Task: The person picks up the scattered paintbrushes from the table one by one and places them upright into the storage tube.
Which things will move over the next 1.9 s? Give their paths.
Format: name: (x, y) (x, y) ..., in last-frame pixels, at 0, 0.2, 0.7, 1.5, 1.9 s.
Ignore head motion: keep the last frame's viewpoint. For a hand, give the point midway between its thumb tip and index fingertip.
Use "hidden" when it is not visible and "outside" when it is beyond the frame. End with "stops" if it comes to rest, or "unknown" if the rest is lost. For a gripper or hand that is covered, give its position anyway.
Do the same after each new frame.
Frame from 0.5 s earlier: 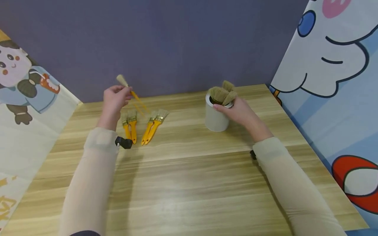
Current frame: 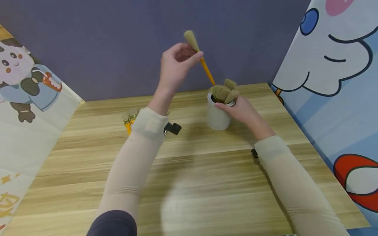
yellow-handled paintbrush: (201, 58) (216, 60) (223, 77) (224, 81) hidden
left hand: (202, 51) (218, 52) (227, 72) (227, 75) (223, 68)

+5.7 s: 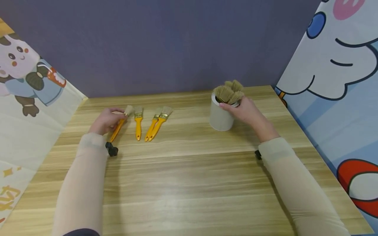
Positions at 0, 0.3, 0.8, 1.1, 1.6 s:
yellow-handled paintbrush: (120, 124) (121, 118) (178, 55) (221, 40) (236, 63)
left hand: (126, 114) (123, 105) (175, 44) (221, 29) (241, 53)

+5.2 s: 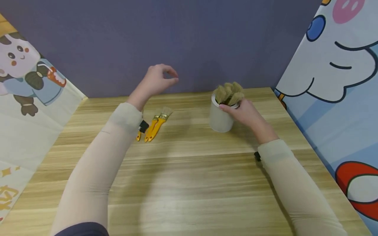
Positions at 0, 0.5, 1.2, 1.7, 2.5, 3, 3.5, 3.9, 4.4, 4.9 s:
yellow-handled paintbrush: (139, 136) (139, 136) (137, 124) (140, 123) (138, 122) (139, 122) (197, 71) (230, 74) (235, 82) (239, 75)
left hand: (179, 78) (147, 97) (139, 112) (139, 117) (136, 115) (137, 113) (185, 68) (229, 67) (236, 82) (241, 76)

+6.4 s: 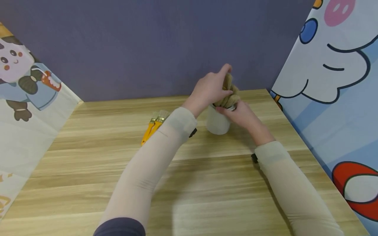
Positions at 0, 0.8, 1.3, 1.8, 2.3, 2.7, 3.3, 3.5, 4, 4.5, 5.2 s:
yellow-handled paintbrush: (149, 128) (149, 128) (149, 128) (149, 128) (149, 130) (142, 131) (142, 126) (143, 126) (141, 123) (160, 90) (214, 68)
left hand: (236, 80) (223, 80) (178, 78) (158, 103) (156, 119) (149, 118) (144, 121) (144, 121) (143, 115) (158, 79) (207, 59)

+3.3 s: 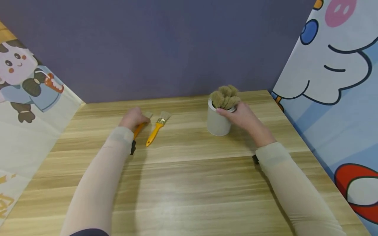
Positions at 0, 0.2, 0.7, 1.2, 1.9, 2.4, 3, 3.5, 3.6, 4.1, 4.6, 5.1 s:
yellow-handled paintbrush: (141, 128) (141, 127) (138, 124) (155, 92) (204, 72) (221, 84) (218, 78) (227, 80) (227, 81) (223, 71) (234, 87) (228, 87)
left hand: (145, 122) (145, 122) (143, 117) (158, 81) (206, 61) (225, 74) (223, 70) (232, 70) (232, 71) (227, 59) (240, 76) (234, 75)

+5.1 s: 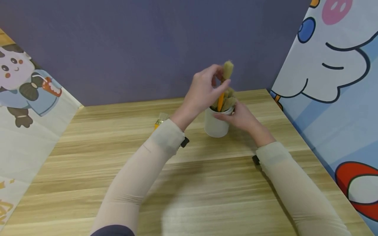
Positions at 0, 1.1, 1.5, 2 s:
yellow-handled paintbrush: (224, 88) (217, 91) stops
left hand: (230, 76) (220, 90) stops

